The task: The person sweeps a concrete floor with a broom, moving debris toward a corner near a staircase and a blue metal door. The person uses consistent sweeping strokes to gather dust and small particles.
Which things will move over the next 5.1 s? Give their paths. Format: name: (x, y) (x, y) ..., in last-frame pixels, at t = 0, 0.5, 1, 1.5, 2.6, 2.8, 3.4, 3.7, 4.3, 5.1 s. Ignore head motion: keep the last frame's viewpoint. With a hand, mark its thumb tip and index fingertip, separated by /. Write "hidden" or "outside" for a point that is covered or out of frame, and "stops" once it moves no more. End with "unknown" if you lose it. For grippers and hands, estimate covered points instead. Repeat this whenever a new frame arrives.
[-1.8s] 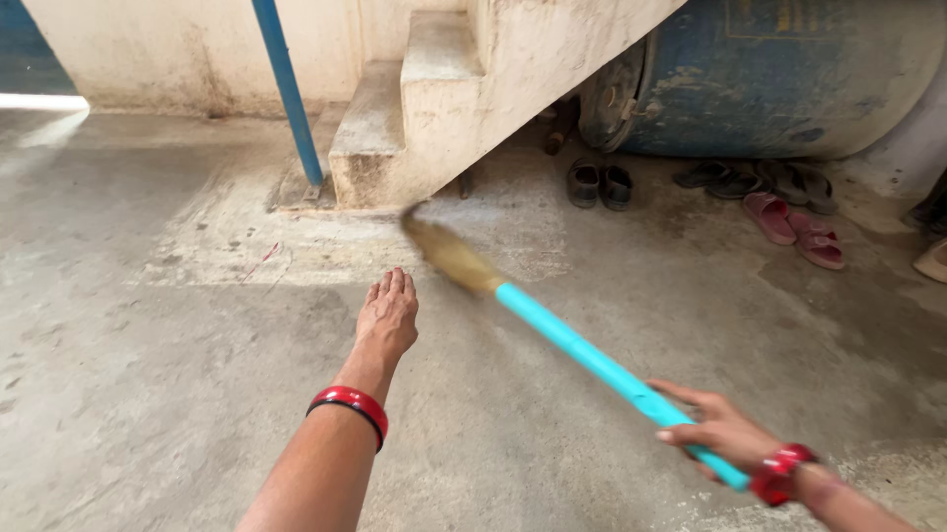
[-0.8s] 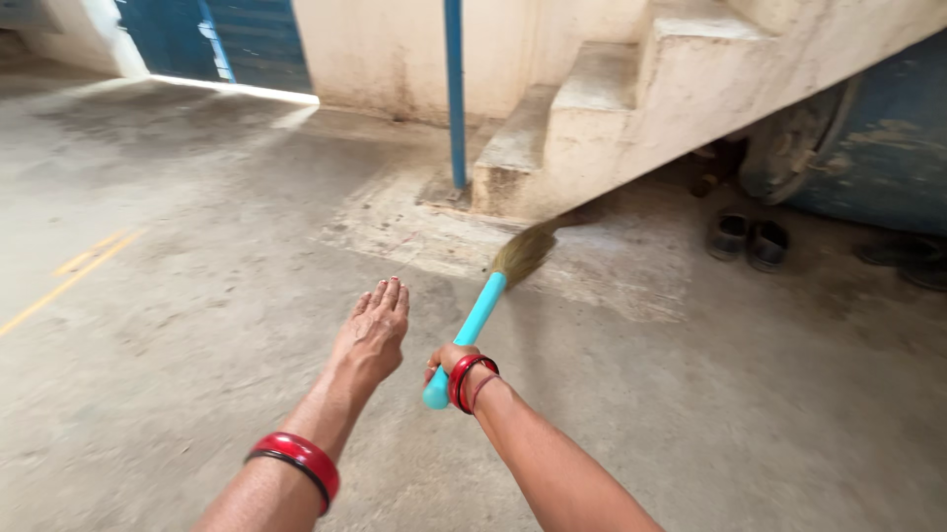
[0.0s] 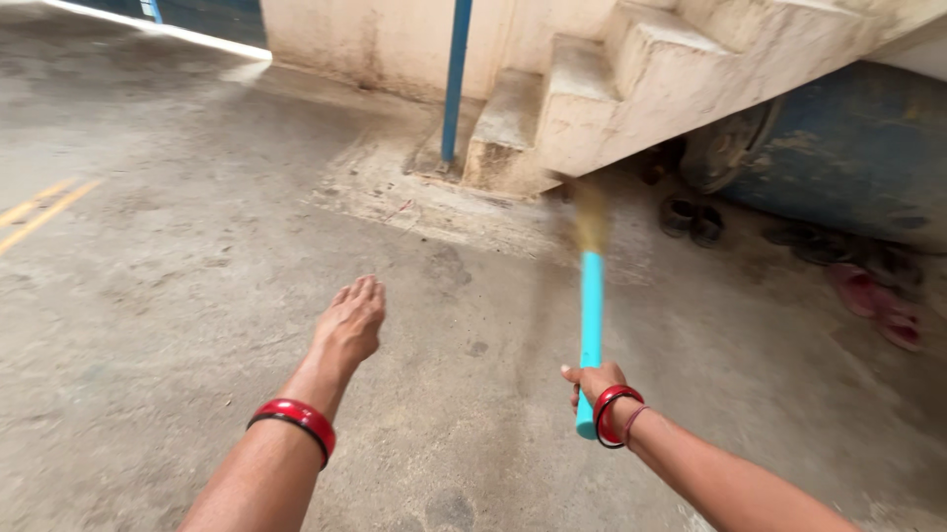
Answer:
grass broom with turquoise handle: (592, 269) (481, 318) (465, 256) (444, 262) (380, 291) (358, 259) (434, 276) (334, 246) (378, 361) (475, 279)
left hand: (361, 319)/(379, 280) (259, 322)/(284, 286) (255, 310)/(268, 273) (241, 317)/(258, 280) (233, 324)/(250, 287) (245, 323)/(255, 288) (211, 328)/(227, 287) (215, 319)/(232, 284) (210, 332)/(227, 294) (206, 327)/(221, 288)
right hand: (564, 369)/(576, 381) (418, 418)/(425, 420) (438, 390)/(450, 383) (411, 340)/(418, 342) (298, 403)/(302, 410) (357, 358)/(365, 355) (391, 362)/(393, 364) (335, 351)/(345, 347) (278, 412)/(291, 410) (390, 339)/(392, 341)

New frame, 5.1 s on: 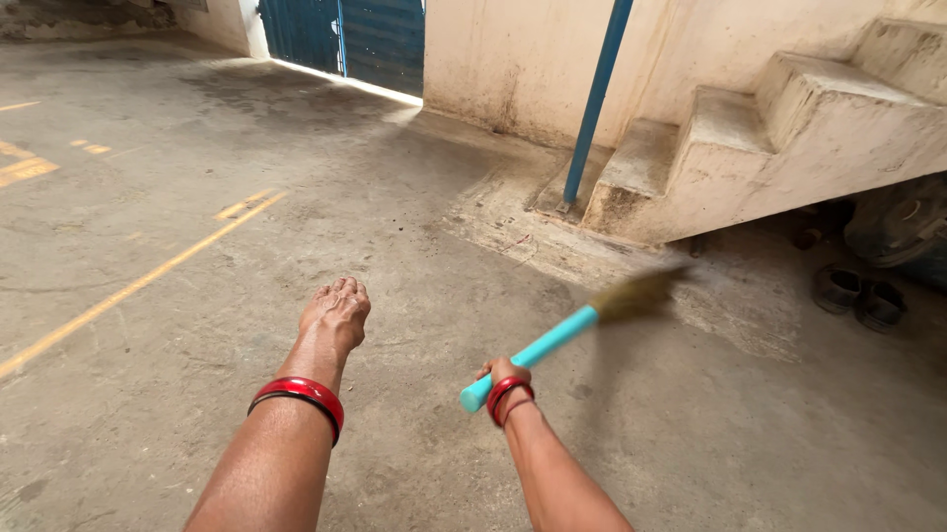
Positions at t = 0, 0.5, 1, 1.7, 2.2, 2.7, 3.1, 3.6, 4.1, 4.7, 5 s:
grass broom with turquoise handle: (582, 319) (458, 262) (391, 305) (400, 281) (452, 257) (504, 434) (504, 271) (381, 378) (418, 278) (274, 409) (367, 300)
left hand: (344, 315)/(360, 284) (334, 312)/(359, 282) (310, 322)/(322, 301) (384, 347)/(388, 319) (280, 335)/(284, 312) (270, 375)/(274, 369) (313, 357)/(320, 354) (286, 351)/(298, 347) (234, 374)/(245, 369) (246, 345)/(253, 327) (233, 353)/(238, 338)
right hand: (488, 362)/(489, 365) (434, 362)/(446, 360) (333, 423)/(338, 424) (398, 377)/(399, 380) (485, 334)/(498, 321) (582, 432)/(585, 414) (535, 298)/(555, 294) (457, 393)/(467, 378) (447, 306)/(468, 289) (343, 419)/(344, 412) (420, 337)/(414, 324)

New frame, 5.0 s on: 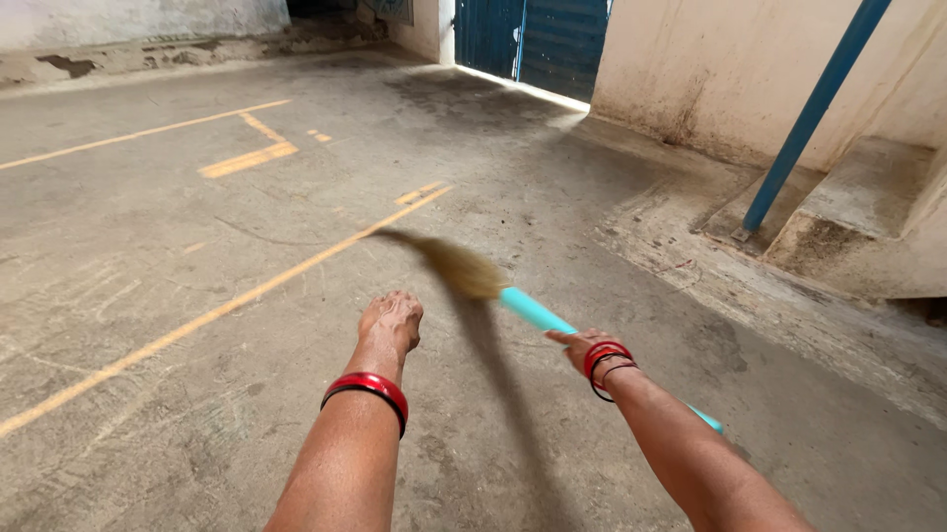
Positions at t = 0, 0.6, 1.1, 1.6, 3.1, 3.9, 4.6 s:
grass broom with turquoise handle: (516, 301) (399, 275) (476, 289) (452, 233) (578, 316) (445, 327) (504, 233)
left hand: (404, 325)/(408, 313) (433, 329)/(435, 311) (410, 329)/(415, 313) (430, 326)/(433, 308) (455, 333)/(459, 317) (417, 327)/(423, 317) (352, 328)/(362, 314)
right hand: (562, 348)/(556, 334) (507, 386)/(469, 356) (590, 359)/(563, 356) (537, 358)/(511, 342) (763, 405)/(708, 395) (573, 369)/(539, 363) (573, 342)/(548, 316)

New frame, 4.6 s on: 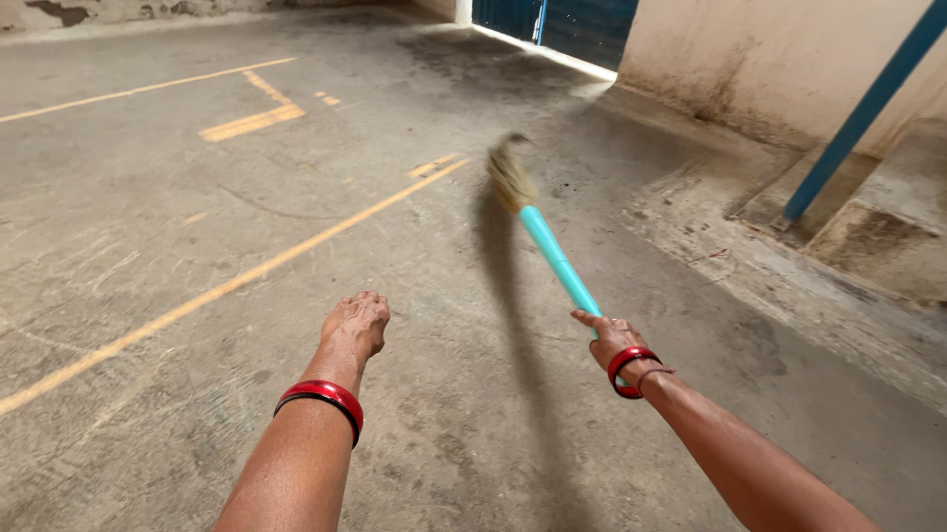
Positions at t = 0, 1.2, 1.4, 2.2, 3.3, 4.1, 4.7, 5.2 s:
grass broom with turquoise handle: (533, 222) (440, 203) (338, 230) (429, 229) (296, 256) (430, 260) (523, 215) (474, 288)
left hand: (368, 322)/(378, 306) (343, 312)/(350, 273) (322, 317)/(339, 277) (280, 319)/(305, 276) (259, 333)/(281, 289) (331, 325)/(348, 290) (437, 255)/(465, 229) (496, 209)/(514, 181)
right hand: (606, 343)/(578, 313) (515, 322)/(492, 309) (476, 349)/(448, 346) (529, 306)/(505, 300) (425, 309)/(394, 294) (583, 330)/(544, 320) (609, 274)/(574, 262) (628, 356)/(580, 339)

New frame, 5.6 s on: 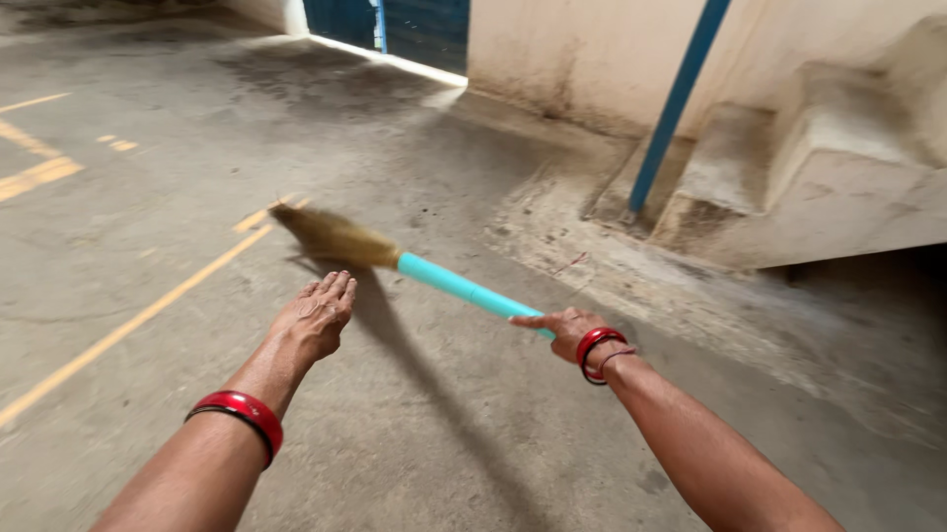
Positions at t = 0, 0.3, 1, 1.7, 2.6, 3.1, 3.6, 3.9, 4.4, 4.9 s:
grass broom with turquoise handle: (414, 267) (544, 239) (424, 232) (380, 241) (354, 279) (321, 259) (280, 256) (238, 278) (235, 300) (255, 259)
left hand: (323, 317)/(350, 280) (346, 278)/(363, 247) (245, 308)/(266, 279) (205, 305)/(224, 274) (188, 303)/(208, 271) (140, 307)/(169, 268) (111, 314)/(144, 275) (172, 317)/(180, 283) (197, 335)/(202, 304) (64, 357)/(78, 310)
right hand: (570, 340)/(521, 322) (572, 368)/(593, 309) (412, 331)/(438, 310) (353, 331)/(362, 331) (279, 422)/(305, 405) (288, 392)/(309, 390) (268, 406)/(280, 396) (203, 410)/(206, 418) (198, 448)/(223, 437) (413, 364)/(379, 317)

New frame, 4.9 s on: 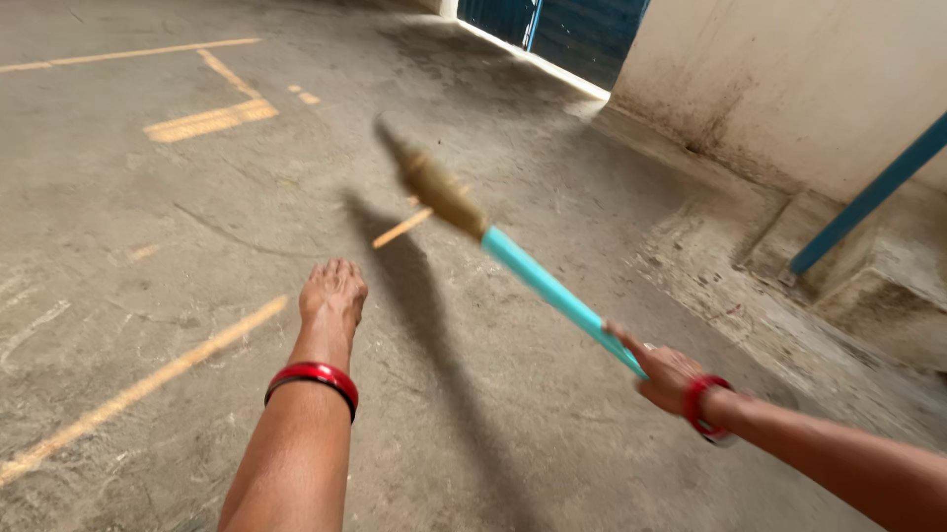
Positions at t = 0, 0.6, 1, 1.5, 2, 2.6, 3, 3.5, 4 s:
grass broom with turquoise handle: (499, 245) (537, 209) (493, 254) (538, 198) (328, 343) (422, 199) (353, 230) (188, 296) (461, 216)
left hand: (344, 302)/(354, 261) (334, 290)/(354, 260) (346, 291)/(356, 258) (347, 279)/(355, 252) (298, 306)/(303, 273) (414, 256)/(410, 286) (356, 321)/(340, 317) (277, 364)/(228, 366) (481, 294)/(465, 288)
right hand: (647, 383)/(613, 328) (635, 268)/(597, 254) (640, 329)/(607, 326) (592, 276)/(572, 270) (481, 340)/(452, 329) (436, 302)/(439, 238) (469, 251)/(460, 204) (511, 266)/(506, 245) (567, 270)/(564, 257)

